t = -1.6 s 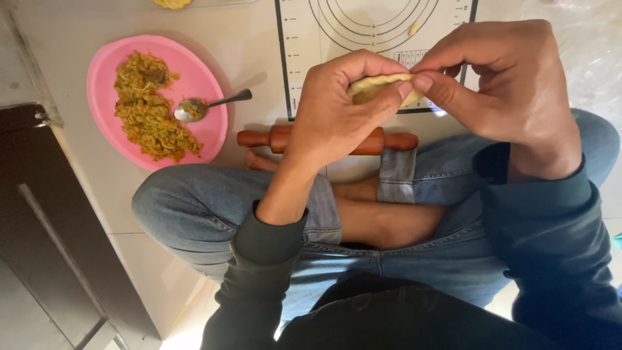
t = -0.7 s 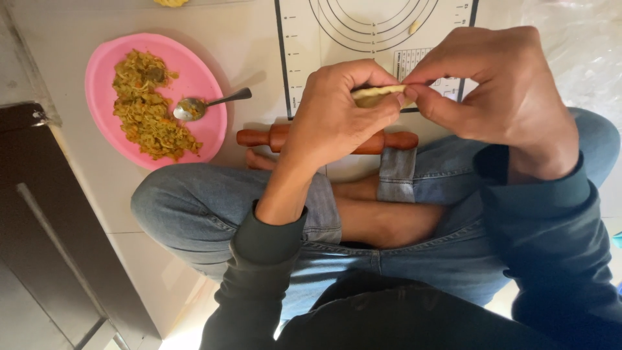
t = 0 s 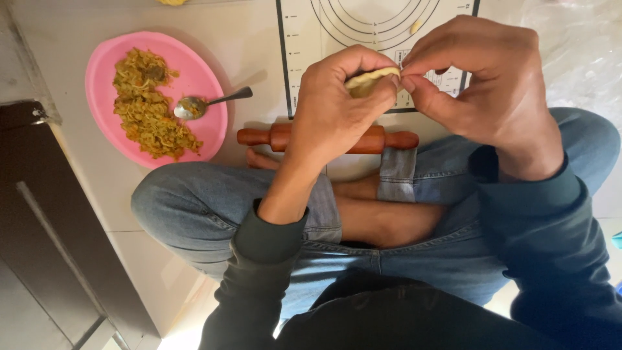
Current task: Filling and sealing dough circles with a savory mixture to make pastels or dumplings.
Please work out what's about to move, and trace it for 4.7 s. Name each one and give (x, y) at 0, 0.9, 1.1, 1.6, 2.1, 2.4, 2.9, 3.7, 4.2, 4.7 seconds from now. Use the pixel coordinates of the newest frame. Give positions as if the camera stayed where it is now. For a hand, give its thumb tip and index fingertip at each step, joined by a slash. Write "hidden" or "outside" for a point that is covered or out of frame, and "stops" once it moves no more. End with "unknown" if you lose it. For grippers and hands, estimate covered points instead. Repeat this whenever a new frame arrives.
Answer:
crimped yellow pastel: (371, 80) (379, 83) (377, 86) (373, 75) (376, 75) (376, 75) (376, 75) (367, 68) stops
left hand: (391, 87)/(395, 79) (406, 97)/(406, 69) (405, 96)/(405, 83) (390, 82)/(393, 74) (396, 85)/(399, 70) (409, 84)/(406, 63) (405, 83)/(406, 64) (389, 71)/(393, 60) (396, 70)/(402, 53) (396, 69)/(398, 55)
right hand: (409, 86)/(409, 73) (417, 80)/(420, 70) (415, 86)/(419, 68) (419, 74)/(414, 67) (411, 72)/(422, 57) (410, 71)/(423, 42) (420, 77)/(421, 70) (410, 68)/(411, 57) (406, 72)/(417, 61) (416, 68)/(429, 50)

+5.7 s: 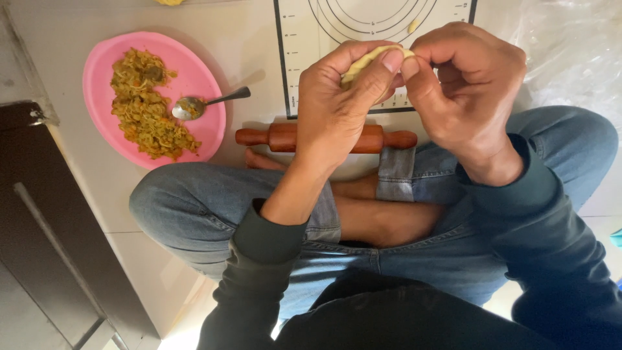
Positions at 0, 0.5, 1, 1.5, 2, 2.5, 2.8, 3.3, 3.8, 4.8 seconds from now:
crimped yellow pastel: (371, 62) (380, 74) (415, 38) (408, 43) (413, 41) (420, 39) (441, 21) (434, 23) (435, 22) (427, 30)
left hand: (393, 64)/(398, 51) (358, 54)/(396, 43) (386, 67)/(391, 42) (390, 70)/(387, 36) (381, 61)/(384, 23) (364, 51)/(393, 23) (378, 66)/(387, 58) (389, 69)/(387, 61) (370, 65)/(356, 7) (377, 67)/(371, 20)
right hand: (404, 62)/(412, 72) (407, 72)/(412, 22) (415, 60)/(432, 4) (434, 37)/(437, 4) (448, 32)/outside (415, 61)/(427, 24) (452, 34)/outside (442, 42)/(457, 13) (446, 43)/(462, 8) (434, 53)/(450, 17)

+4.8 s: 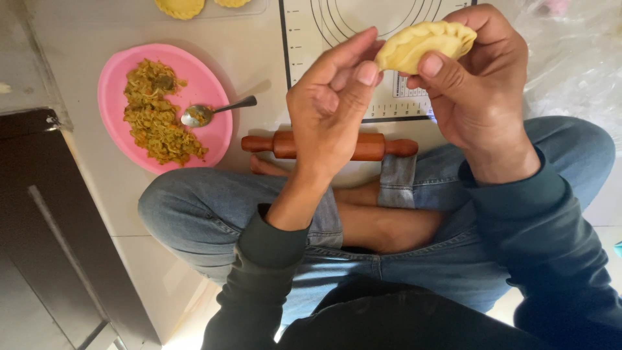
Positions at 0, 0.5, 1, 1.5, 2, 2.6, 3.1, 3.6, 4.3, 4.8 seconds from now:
crimped yellow pastel: (423, 45) (420, 52) (412, 54) (389, 62) (383, 72) (366, 72) (274, 85) (176, 38) (160, 35) (173, 32)
left hand: (375, 78)/(370, 35) (371, 76)/(371, 41) (368, 74)/(371, 46) (389, 81)/(386, 33) (385, 72)/(387, 48) (372, 71)/(371, 50) (322, 62)/(326, 24) (184, 18)/(200, 2) (170, 27)/(178, 31) (181, 24)/(174, 17)
right hand: (430, 65)/(445, 32) (422, 72)/(440, 40) (408, 87)/(450, 5) (409, 85)/(446, 30) (417, 68)/(423, 52) (443, 51)/(420, 42) (374, 74)/(390, 37) (250, 30)/(244, 4) (200, 22)/(189, 5) (209, 17)/(202, 5)

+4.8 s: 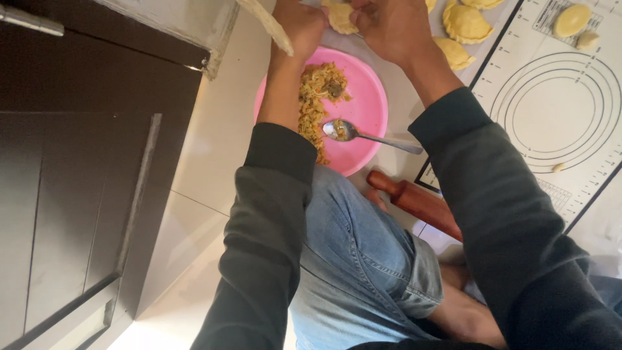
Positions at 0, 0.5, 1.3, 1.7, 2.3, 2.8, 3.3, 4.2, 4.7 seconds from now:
crimped yellow pastel: (340, 16) (367, 17) (399, 5) stops
round dough disc: (571, 20) (571, 20) (504, 49) (484, 57) (521, 91) outside (591, 82) outside outside
left hand: (322, 14)/(315, 6) (343, 15)/(334, 3) (443, 81)/(443, 65) (448, 101)/(429, 65) (455, 102)/(451, 88) (485, 97)/(480, 76) (470, 113)/(466, 99) (507, 90)/(501, 84) (526, 86)/(514, 73)
right hand: (360, 17)/(359, 5) (375, 34)/(378, 12) unknown

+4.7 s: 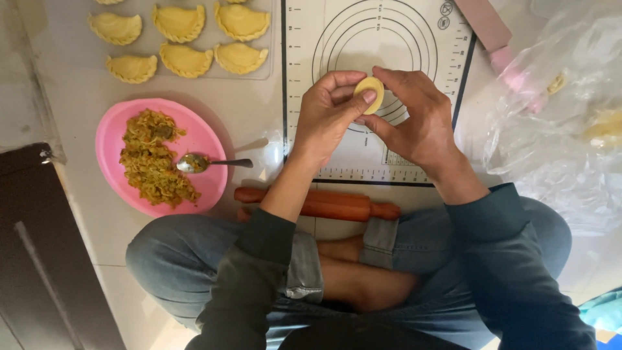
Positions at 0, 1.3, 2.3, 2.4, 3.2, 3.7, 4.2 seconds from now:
wooden rolling pin: (318, 203) (318, 203) (392, 145) (387, 130) (381, 103) (383, 158) (382, 206)
round dough disc: (368, 94) (366, 108) stops
left hand: (371, 98)/(365, 78) (361, 108)/(348, 101) (353, 85)/(337, 85) (362, 88)/(340, 90) (350, 108)/(346, 98) (350, 157)/(334, 138) (349, 117)/(347, 87)
right hand: (359, 119)/(372, 73) (371, 138)/(402, 145) (439, 170)/(421, 130) (431, 155)/(416, 114) (409, 115)/(407, 86) (396, 141)/(402, 106) (376, 109)/(377, 96)

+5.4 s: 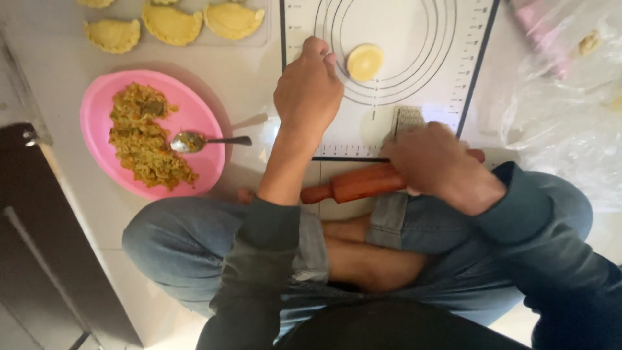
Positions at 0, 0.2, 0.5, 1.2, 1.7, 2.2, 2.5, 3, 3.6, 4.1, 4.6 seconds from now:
wooden rolling pin: (387, 177) (383, 159) (385, 80) (384, 71) (386, 99) (377, 186) (377, 186) (377, 186) (372, 135) (387, 193) (387, 193)
round dough disc: (364, 62) (364, 62) (364, 62) (364, 62) (364, 62) (366, 61) (362, 65) (354, 43) (349, 32) stops
small dough lump: hidden hidden hidden hidden hidden hidden hidden hidden outside (397, 90) (396, 76)
left hand: (324, 66)/(325, 54) (326, 58)/(333, 51) (365, 70)/(344, 64) (347, 86)/(338, 68) (351, 85)/(339, 79) (332, 72)/(330, 65) (337, 68)/(347, 28) (351, 56)/(352, 30) (369, 114)/(363, 112) (395, 107)/(399, 102) (393, 96)/(396, 88)
right hand: (418, 185)/(404, 157) (421, 165)/(398, 140) (417, 103)/(402, 56) (412, 84)/(404, 50) (407, 94)/(411, 72) (381, 54)/(379, 43) (377, 57)/(374, 48) (414, 13)/outside (406, 5)/outside (403, 101)/(402, 90) (402, 89)/(399, 77)

